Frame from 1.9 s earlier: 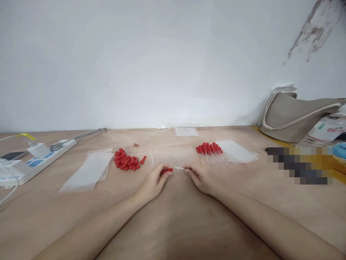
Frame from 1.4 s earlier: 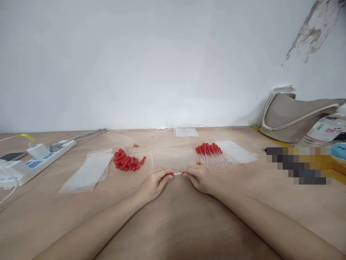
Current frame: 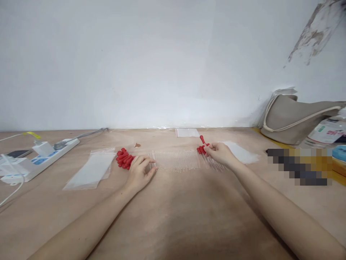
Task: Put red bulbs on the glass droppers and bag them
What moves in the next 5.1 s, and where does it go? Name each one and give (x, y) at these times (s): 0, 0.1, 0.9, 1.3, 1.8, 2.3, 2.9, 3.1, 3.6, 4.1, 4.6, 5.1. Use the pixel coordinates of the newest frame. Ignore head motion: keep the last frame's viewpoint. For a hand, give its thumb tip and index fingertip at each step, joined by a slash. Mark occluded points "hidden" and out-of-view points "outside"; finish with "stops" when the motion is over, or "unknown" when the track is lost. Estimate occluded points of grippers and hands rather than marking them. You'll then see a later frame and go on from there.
red rubber bulb: (146, 159) (146, 159) (146, 159) (145, 159) (166, 165) (168, 171) (167, 173) (167, 175) (168, 180) (169, 183) (196, 147) (196, 150)
clear glass dropper tube: hidden hidden hidden (196, 159) (195, 161) (181, 171) (179, 175) (179, 177) (179, 179) (180, 183) (202, 157) (202, 159)
left hand: (156, 166)/(156, 163) (156, 166)/(156, 164) (145, 161)/(143, 153) (147, 159)/(142, 161) (163, 167)/(165, 161) (172, 174)/(173, 171) (171, 174)/(174, 173) (171, 177)/(174, 177) (174, 182)/(175, 184) (175, 185)/(176, 184) (167, 178)/(165, 178) (168, 180)/(166, 182)
right hand: (205, 148)/(206, 155) (207, 148)/(211, 155) (199, 155)/(202, 159) (200, 158)/(201, 161) (194, 156)/(192, 154) (188, 174)/(184, 174) (185, 178)/(183, 180) (184, 178)/(181, 180) (184, 178)/(182, 181) (181, 180)/(183, 188) (200, 155)/(203, 162) (197, 155)/(202, 159)

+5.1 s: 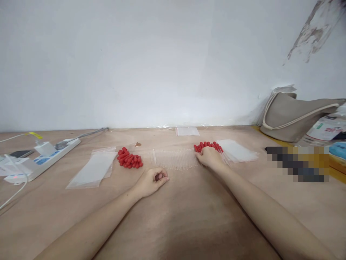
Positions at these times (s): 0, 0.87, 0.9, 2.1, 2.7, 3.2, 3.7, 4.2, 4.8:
red rubber bulb: hidden hidden hidden (160, 160) (166, 167) (166, 172) (166, 177) (167, 178) (196, 148)
clear glass dropper tube: hidden (195, 154) (195, 154) (195, 157) (179, 168) (178, 173) (178, 176) (178, 177) (203, 158)
left hand: (168, 178)/(166, 180) (153, 161)/(149, 161) (150, 159)/(146, 158) (157, 159)/(159, 159) (169, 170)/(170, 166) (170, 174)/(172, 175) (172, 179)/(173, 180) (172, 180)/(174, 180) (169, 176)/(169, 164)
right hand: (197, 153)/(202, 157) (195, 152)/(198, 159) (195, 151)/(198, 158) (196, 161)/(196, 159) (184, 172)/(180, 169) (183, 174)/(178, 174) (182, 175)/(181, 180) (179, 175)/(181, 184) (200, 151)/(205, 159)

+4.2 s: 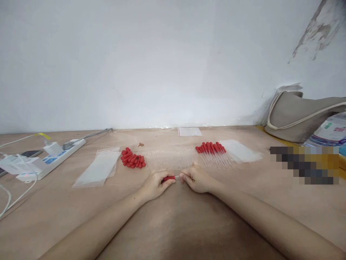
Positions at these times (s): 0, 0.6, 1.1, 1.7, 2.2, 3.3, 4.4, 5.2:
red rubber bulb: (169, 178) (198, 148) (198, 149) hidden hidden hidden hidden hidden
clear glass dropper tube: (180, 177) (205, 158) (204, 159) hidden hidden hidden hidden hidden
red rubber bulb: hidden hidden hidden hidden (139, 157) (173, 177) (170, 168) (172, 176)
clear glass dropper tube: hidden hidden hidden hidden (196, 154) (198, 160) (183, 169) (183, 175)
left hand: (174, 180)/(176, 180) (172, 176)/(171, 164) (172, 178)/(173, 169) (172, 178)/(173, 174) (146, 157)/(143, 157) (168, 178)/(170, 179) (173, 169)/(175, 169) (177, 178)/(178, 177)
right hand: (181, 175)/(183, 184) (202, 151)/(207, 159) (199, 152)/(206, 158) (197, 155)/(198, 154) (197, 151)/(199, 156) (199, 159)/(198, 156) (188, 173)/(186, 174) (187, 174)/(185, 176)

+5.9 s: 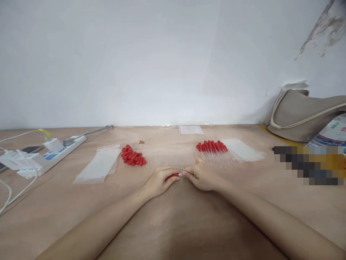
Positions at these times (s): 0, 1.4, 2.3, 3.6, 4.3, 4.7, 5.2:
red rubber bulb: (174, 176) (199, 148) (195, 149) hidden hidden hidden hidden
clear glass dropper tube: (183, 175) (206, 157) (201, 158) hidden hidden hidden hidden
red rubber bulb: hidden hidden hidden hidden (143, 160) (141, 158) (171, 164)
clear glass dropper tube: hidden hidden hidden hidden (201, 156) (202, 157) (192, 160)
left hand: (179, 177)/(181, 177) (175, 177)/(178, 169) (175, 178)/(177, 174) (175, 175)/(171, 178) (147, 162)/(146, 164) (145, 155)/(145, 159) (171, 166)/(172, 159)
right hand: (184, 172)/(187, 181) (203, 147)/(207, 156) (200, 149)/(205, 156) (198, 155)/(200, 157) (202, 150)/(201, 151) (203, 157)/(203, 158) (196, 162)/(192, 162)

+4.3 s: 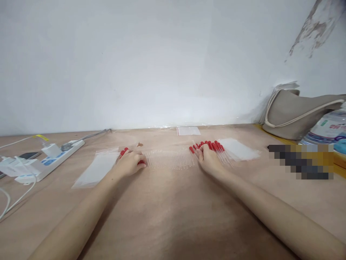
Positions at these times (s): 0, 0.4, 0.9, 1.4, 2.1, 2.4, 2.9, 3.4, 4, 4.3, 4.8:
red rubber bulb: (141, 162) (140, 160) (169, 165) (170, 166) (170, 171) (171, 174) (171, 175) (181, 153) (197, 148) hidden hidden
clear glass dropper tube: (198, 156) (199, 157) (189, 160) (181, 165) (182, 171) (182, 173) (182, 174) (191, 159) (203, 156) hidden hidden
left hand: (146, 164)/(145, 166) (143, 157)/(143, 161) (169, 167)/(170, 160) (173, 170)/(174, 163) (173, 172)/(176, 174) (174, 176)/(177, 177) (176, 177)/(178, 177) (172, 173)/(172, 161) (172, 175)/(168, 177) (173, 175)/(170, 178) (142, 155)/(139, 155)
right hand: (199, 150)/(199, 151) (200, 157)/(200, 159) (193, 162)/(190, 162) (187, 168)/(185, 168) (187, 173)/(181, 173) (188, 172)/(183, 174) (185, 174)/(184, 178) (194, 160)/(193, 163) (203, 151)/(207, 151) (192, 154)/(194, 155) (189, 155)/(191, 156)

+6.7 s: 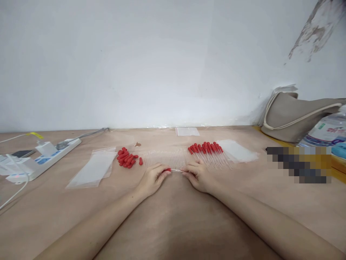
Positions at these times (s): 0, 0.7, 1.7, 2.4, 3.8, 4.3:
left hand: (169, 172)/(172, 171) (172, 178)/(174, 178) (171, 174)/(171, 170) (172, 177)/(174, 176) (142, 163)/(133, 160) (142, 162)/(137, 164)
right hand: (184, 173)/(181, 172) (183, 174)/(185, 179) (181, 173)/(183, 174) (179, 173)/(183, 183) (187, 155)/(190, 157) (184, 158)/(188, 156)

